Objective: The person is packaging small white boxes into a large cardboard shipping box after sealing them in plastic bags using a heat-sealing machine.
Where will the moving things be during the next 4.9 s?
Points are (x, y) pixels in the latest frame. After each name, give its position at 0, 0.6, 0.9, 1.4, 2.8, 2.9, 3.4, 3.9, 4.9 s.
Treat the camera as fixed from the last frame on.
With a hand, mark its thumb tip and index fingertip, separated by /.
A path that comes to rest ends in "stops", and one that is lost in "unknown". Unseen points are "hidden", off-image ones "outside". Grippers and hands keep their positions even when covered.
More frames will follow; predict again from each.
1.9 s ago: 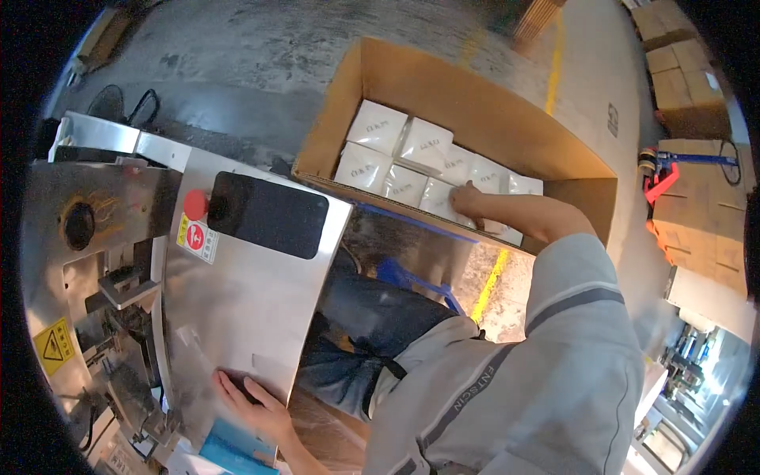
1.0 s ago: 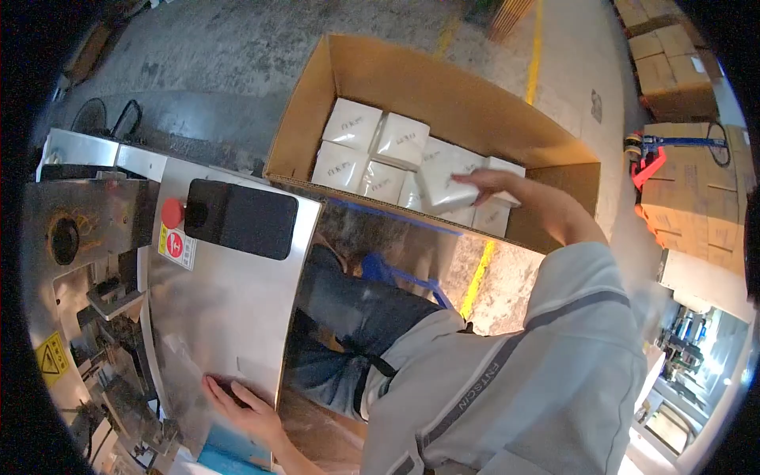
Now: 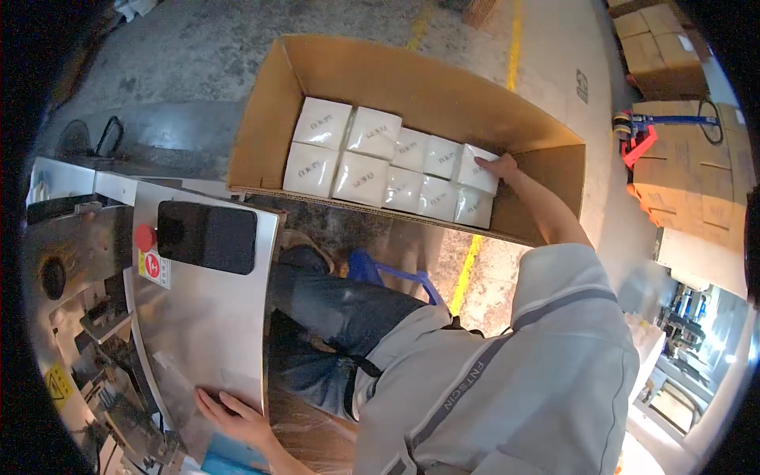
wrapped white box: (479, 170) (429, 195) (399, 181) (401, 192) hidden hidden hidden hidden hidden
clear plastic bag: hidden hidden hidden hidden hidden hidden outside (249, 458) (303, 405)
clear plastic offcut strip: (173, 372) (174, 369) (175, 367) (176, 365) outside outside hidden hidden hidden
right hand: (478, 162)/(495, 163) (436, 187)/(407, 175) (413, 162)/(402, 152) (401, 184)/(394, 164) (321, 121)/(325, 120) (325, 115)/(328, 114) (345, 118)/(342, 108) (235, 448)/(196, 454) (345, 413)/(342, 403)

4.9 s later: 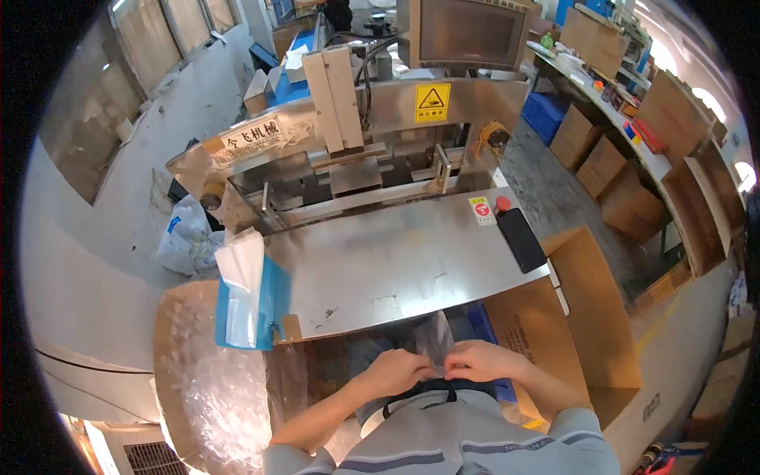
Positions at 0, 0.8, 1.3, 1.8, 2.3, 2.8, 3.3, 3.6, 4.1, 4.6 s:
wrapped white box: hidden hidden hidden hidden hidden (364, 222) (364, 222) (364, 222) (367, 223) (436, 283)
clear plastic bag: (435, 342) (379, 257) (357, 206) (369, 220) (366, 212) (367, 212) hidden hidden hidden hidden
left hand: (433, 372)/(434, 366) (354, 233)/(351, 242) (342, 188)/(339, 182) (397, 287)/(375, 265) (397, 285)/(373, 265) (379, 279)/(340, 260) (372, 280)/(336, 263) (368, 276)/(334, 260) (364, 240)/(346, 227) (388, 246)/(376, 230)
right hand: (452, 374)/(454, 369) (413, 229)/(411, 229) (379, 180)/(380, 176) (368, 205)/(371, 178) (371, 200)/(374, 175) (364, 179)/(371, 162) (400, 197)/(405, 179) (415, 234)/(421, 216) (385, 225)/(394, 209) (454, 280)/(459, 246)

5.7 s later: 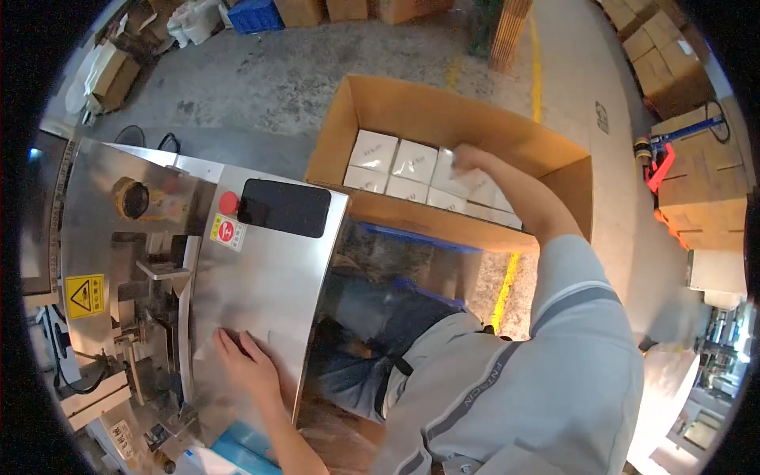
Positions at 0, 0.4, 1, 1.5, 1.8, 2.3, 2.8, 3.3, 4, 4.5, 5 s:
wrapped white box: (451, 173) (448, 166) hidden hidden hidden hidden hidden hidden (398, 336) (398, 336) hidden
clear plastic bag: hidden hidden hidden hidden hidden (222, 449) (217, 474) (318, 414) (325, 388) (301, 398) (231, 364)
clear plastic offcut strip: hidden hidden (288, 383) outside hidden hidden hidden hidden hidden hidden hidden
left hand: (246, 337)/(225, 331) (245, 337)/(224, 332) (285, 385)/(278, 375) outside outside (223, 462)/(224, 461) outside (315, 413)/(316, 410) (336, 400)/(326, 389) (295, 423)/(294, 418) (194, 370)/(202, 369)
right hand: (454, 172)/(458, 164) (436, 185)/(437, 176) (344, 187)/(345, 172) (344, 167)/(344, 154) (349, 152)/(349, 139) (367, 151)/(362, 146) (323, 208)/(309, 186) (309, 395)/(302, 388) (341, 384)/(335, 374) (317, 374)/(318, 368) (199, 322)/(202, 314)

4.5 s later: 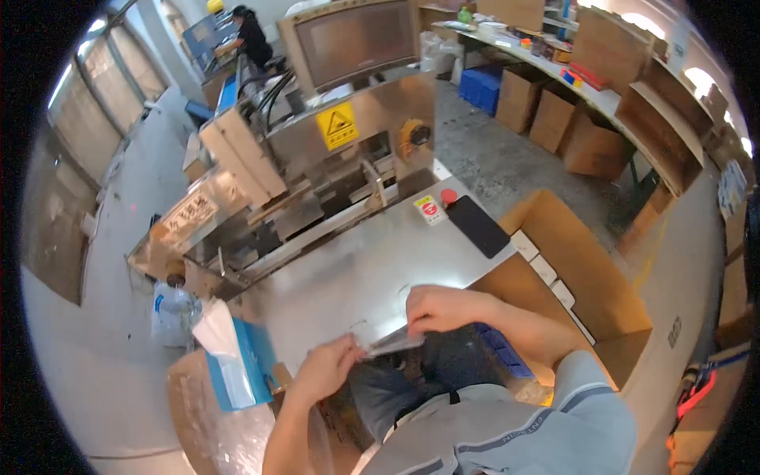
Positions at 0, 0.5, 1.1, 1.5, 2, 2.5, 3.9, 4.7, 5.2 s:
wrapped white box: hidden hidden hidden hidden hidden (319, 245) (323, 261) (428, 287) (581, 266)
clear plastic bag: (387, 340) (335, 281) (324, 253) (319, 250) (317, 253) (320, 248) hidden hidden hidden
left hand: (361, 352)/(358, 351) (305, 254)/(305, 262) (322, 246)/(306, 233) (370, 310)/(342, 296) (370, 311)/(341, 297) (348, 309)/(304, 304) (316, 292)/(311, 280) (315, 263)/(308, 261) (330, 274)/(315, 262)
right hand: (420, 333)/(420, 331) (350, 235)/(353, 234) (327, 236)/(320, 212) (323, 241)/(318, 213) (315, 231)/(316, 208) (309, 220)/(315, 201) (355, 279)/(341, 239) (451, 281)/(446, 256) (591, 270)/(597, 268)

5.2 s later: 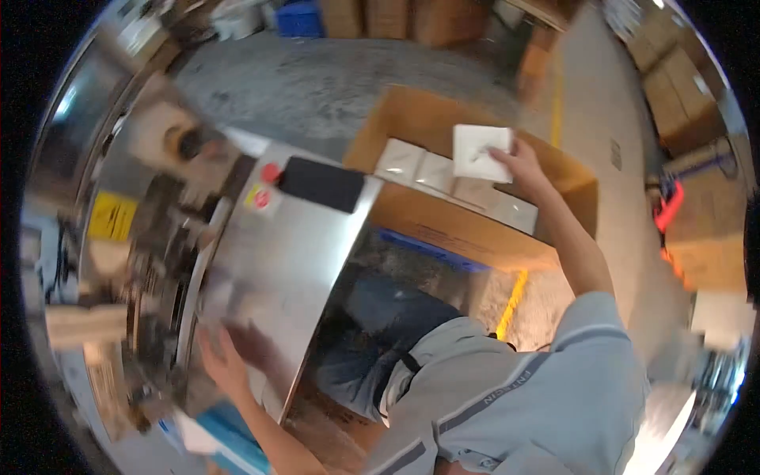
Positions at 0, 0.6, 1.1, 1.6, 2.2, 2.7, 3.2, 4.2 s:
wrapped white box: (482, 153) (502, 240) (502, 225) hidden hidden hidden hidden hidden
clear plastic bag: hidden hidden hidden hidden hidden (198, 425) (261, 399) (334, 368)
clear plastic offcut strip: hidden (245, 308) (246, 305) (265, 372) outside hidden hidden hidden
left hand: (227, 329)/(212, 324) (280, 329)/(256, 320) (279, 330)/(254, 323) (258, 396)/(256, 389) outside (196, 441)/(197, 445) (255, 405)/(247, 398) (338, 375)/(332, 366)
right hand: (496, 152)/(503, 145) (524, 243)/(525, 245) (460, 190)/(460, 194) (415, 200)/(423, 187) (413, 188)/(415, 177) (422, 186)/(420, 171) (317, 339)/(278, 298) (346, 360)/(344, 352)

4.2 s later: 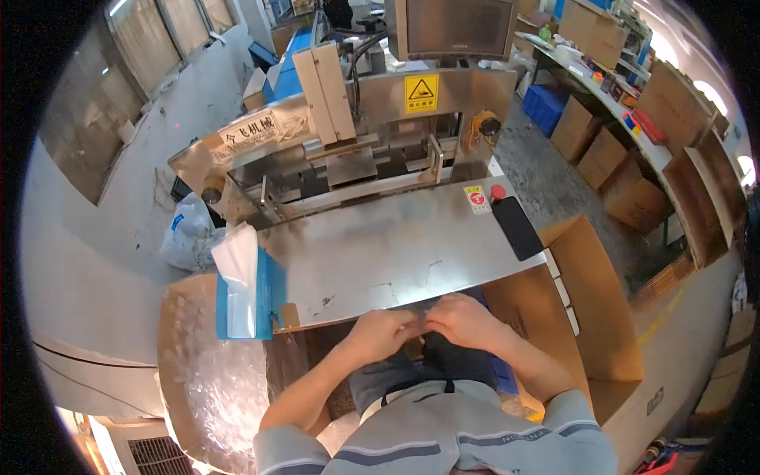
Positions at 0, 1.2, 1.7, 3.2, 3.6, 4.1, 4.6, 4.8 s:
wrapped white box: hidden hidden hidden (364, 212) (364, 212) (364, 212) (370, 214) (382, 240)
clear plastic bag: (419, 325) (367, 228) (353, 202) (365, 205) hidden hidden hidden hidden
left hand: (421, 331)/(420, 323) (344, 207)/(345, 210) (346, 182)/(339, 167) (385, 268)/(348, 249) (371, 267)/(333, 253) (361, 253)/(332, 242) (363, 241)/(348, 222) (365, 257)/(348, 236)
right hand: (434, 328)/(437, 323) (394, 203)/(394, 205) (359, 196)/(358, 175) (359, 174)/(363, 158) (378, 182)/(381, 158) (411, 226)/(415, 208) (389, 208)/(396, 190) (400, 239)/(413, 202)

